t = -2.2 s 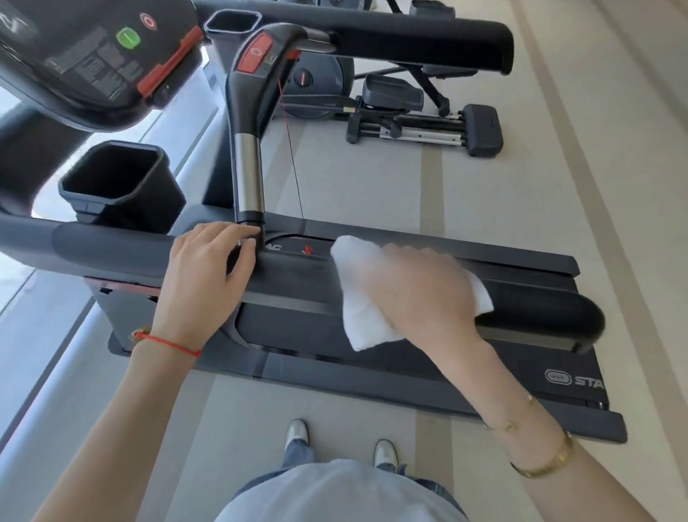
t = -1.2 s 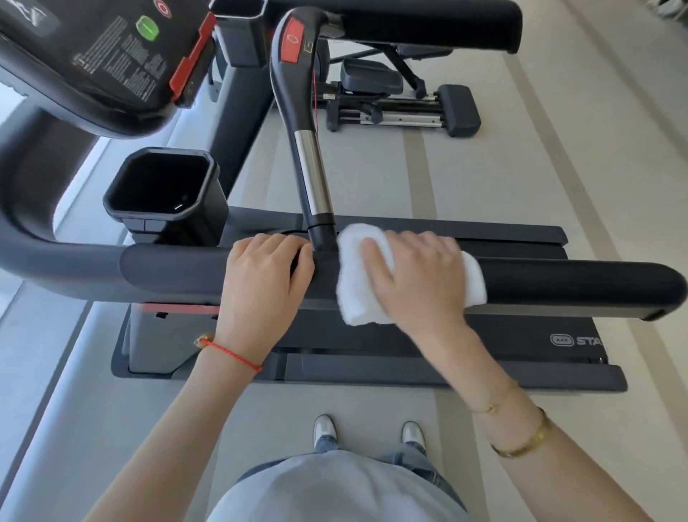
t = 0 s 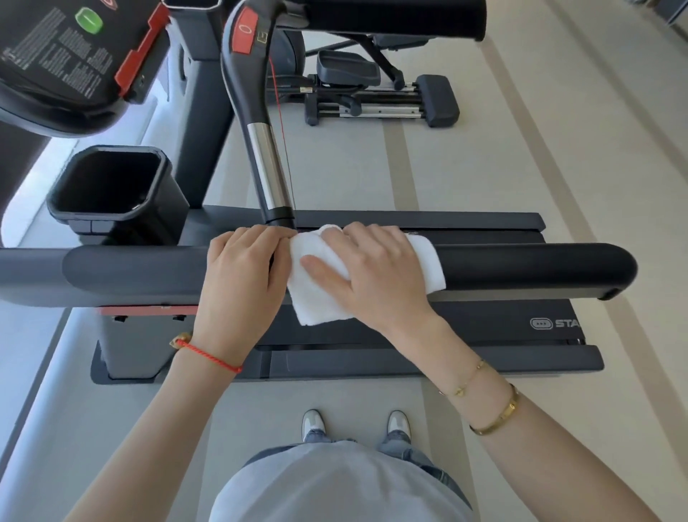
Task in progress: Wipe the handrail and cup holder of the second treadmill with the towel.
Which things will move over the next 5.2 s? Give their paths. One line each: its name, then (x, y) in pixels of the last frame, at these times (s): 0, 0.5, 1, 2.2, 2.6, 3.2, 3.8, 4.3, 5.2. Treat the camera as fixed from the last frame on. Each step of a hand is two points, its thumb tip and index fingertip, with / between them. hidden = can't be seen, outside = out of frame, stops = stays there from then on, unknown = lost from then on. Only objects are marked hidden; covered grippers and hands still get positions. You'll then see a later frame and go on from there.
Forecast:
white towel: (346, 274) (529, 268) (596, 270) (587, 265) (600, 271) (471, 266) (296, 266) (255, 269) (146, 267)
left hand: (278, 242)/(290, 243) (417, 245)/(417, 250) (522, 244)/(504, 251) (522, 243)/(503, 253) (521, 244)/(506, 251) (386, 268)/(389, 251) (62, 271)/(70, 248) (59, 255)/(75, 244) (57, 242)/(76, 242)
right hand: (312, 250)/(334, 240) (531, 230)/(520, 243) (616, 255)/(596, 243) (596, 228)/(575, 247) (599, 246)/(572, 241) (441, 257)/(439, 231) (256, 245)/(275, 228) (211, 247)/(240, 231) (92, 255)/(145, 237)

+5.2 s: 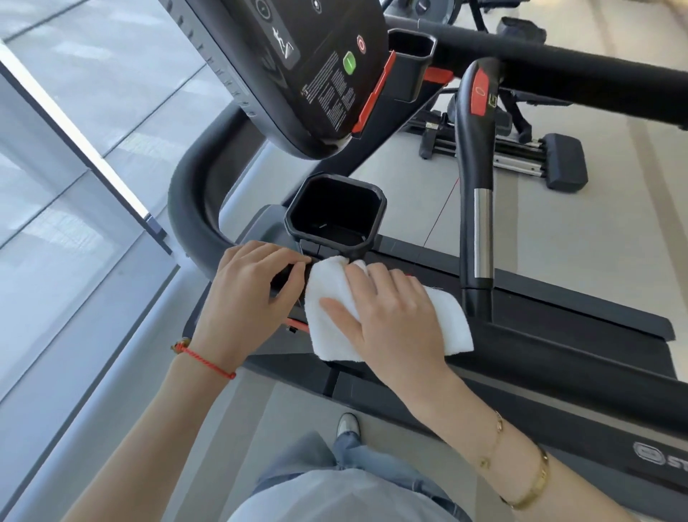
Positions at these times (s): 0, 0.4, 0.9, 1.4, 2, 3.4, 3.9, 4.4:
white towel: (363, 310) (409, 273) (378, 262) (379, 230) (356, 204) (371, 227) (369, 232) (366, 213)
left hand: (297, 265)/(305, 266) (282, 207)/(288, 206) (292, 192)/(302, 186) (294, 196)/(305, 186) (299, 202)/(308, 190) (303, 198)/(312, 166) (305, 198)/(316, 161) (303, 198)/(306, 173)
right hand: (331, 290)/(361, 278) (406, 242)/(412, 257) (382, 227)/(380, 261) (374, 202)/(381, 202) (345, 184)/(353, 188) (363, 196)/(374, 197) (363, 213)/(379, 203) (348, 192)/(357, 188)

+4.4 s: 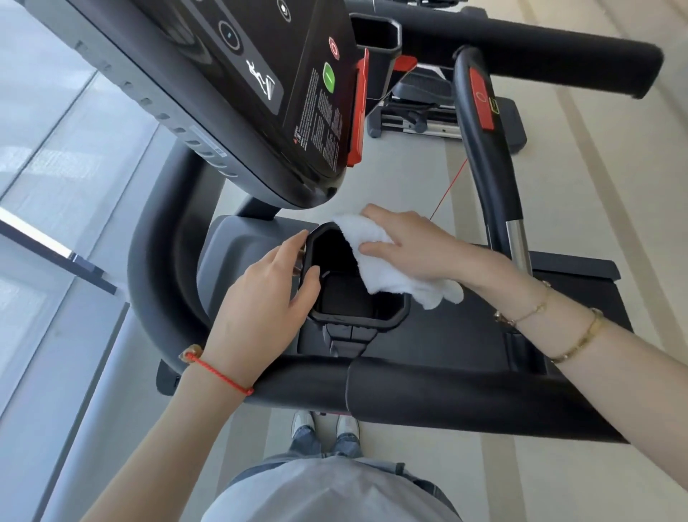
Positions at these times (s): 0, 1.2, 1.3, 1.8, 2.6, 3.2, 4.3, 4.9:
white towel: (385, 264) (408, 286) (421, 283) (376, 298) (380, 313) (380, 283) (403, 267) (349, 247)
left hand: (316, 268)/(307, 230) (317, 267)/(311, 231) (317, 267)/(310, 230) (286, 262)/(300, 235) (294, 270)/(307, 242) (314, 264)/(306, 233) (320, 278)/(305, 231) (320, 280)/(308, 235)
right hand: (360, 242)/(368, 234) (403, 267)/(405, 241) (420, 264)/(410, 232) (354, 265)/(342, 282) (362, 308)/(374, 315) (353, 302)/(377, 302) (387, 284)/(394, 270) (332, 246)/(328, 221)

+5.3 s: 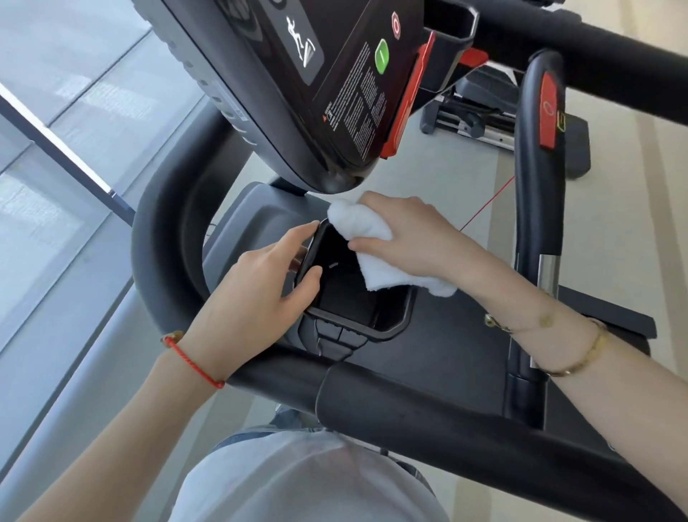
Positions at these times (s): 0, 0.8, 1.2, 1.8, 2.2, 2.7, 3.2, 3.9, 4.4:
white towel: (376, 250) (400, 279) (365, 275) (376, 280) (394, 285) (390, 285) (386, 285) (378, 306) (361, 306)
left hand: (319, 269)/(321, 219) (318, 268)/(318, 218) (319, 269)/(319, 219) (313, 261)/(317, 216) (315, 261)/(319, 215) (315, 264)/(321, 217) (316, 266)/(319, 219) (305, 260)/(320, 221) (310, 255)/(325, 231)
right hand: (344, 240)/(355, 222) (404, 278)/(392, 227) (358, 285)/(344, 282) (351, 301)/(377, 309) (373, 309)/(378, 312) unknown

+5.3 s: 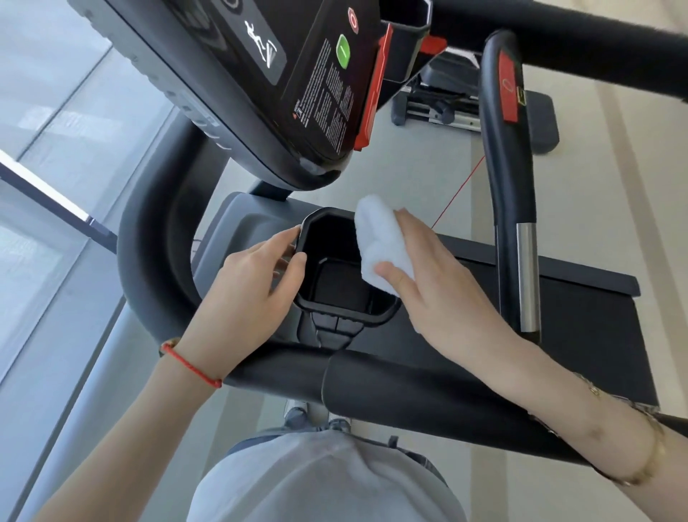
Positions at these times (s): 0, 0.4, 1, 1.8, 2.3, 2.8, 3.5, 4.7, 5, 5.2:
white towel: (383, 245) (402, 199) (398, 248) (394, 251) (402, 260) (340, 247) (348, 228) (363, 293) (331, 291) (325, 294)
left hand: (303, 255)/(305, 221) (301, 253)/(303, 219) (303, 254)/(305, 222) (302, 254)/(310, 220) (301, 253)/(309, 219) (301, 256)/(309, 222) (300, 257)/(300, 222) (290, 242)/(308, 210) (276, 224)/(302, 205) (279, 224)/(307, 211)
right hand: (380, 260)/(387, 205) (405, 190)/(408, 153) (372, 234)/(378, 215) (366, 233)/(384, 223) (381, 243)/(394, 230) (354, 256)/(322, 230) (347, 289)/(342, 269) (302, 315)/(335, 302) (289, 251)/(312, 281) (297, 233)/(297, 267)

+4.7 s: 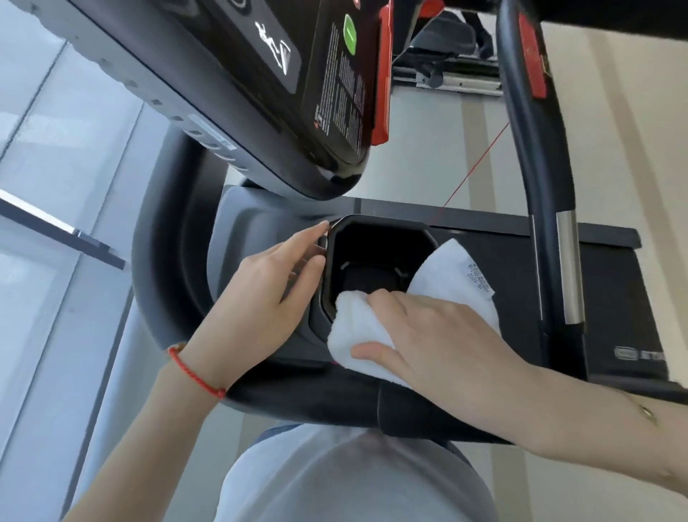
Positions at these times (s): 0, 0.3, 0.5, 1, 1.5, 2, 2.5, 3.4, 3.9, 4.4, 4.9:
white towel: (409, 312) (373, 312) (365, 314) (364, 308) (379, 322) (459, 264) (428, 262) (429, 282) (398, 279) (405, 258) (429, 275)
left hand: (319, 261)/(332, 222) (302, 243)/(324, 216) (304, 241)/(330, 222) (312, 237)/(339, 227) (334, 259)/(342, 219) (346, 277)/(331, 215) (340, 274)/(329, 217) (342, 276)/(331, 216) (339, 274)/(330, 218) (338, 272)/(328, 215) (341, 285)/(327, 225)
right hand: (351, 346)/(376, 320) (322, 272)/(352, 303) (327, 251)/(330, 287) (328, 235)/(344, 277) (329, 329)/(357, 314) (448, 281)/(433, 236) (399, 250)/(394, 203) (409, 261)/(426, 215) (368, 303)/(361, 274) (371, 291)/(378, 293) (386, 302)/(404, 310)

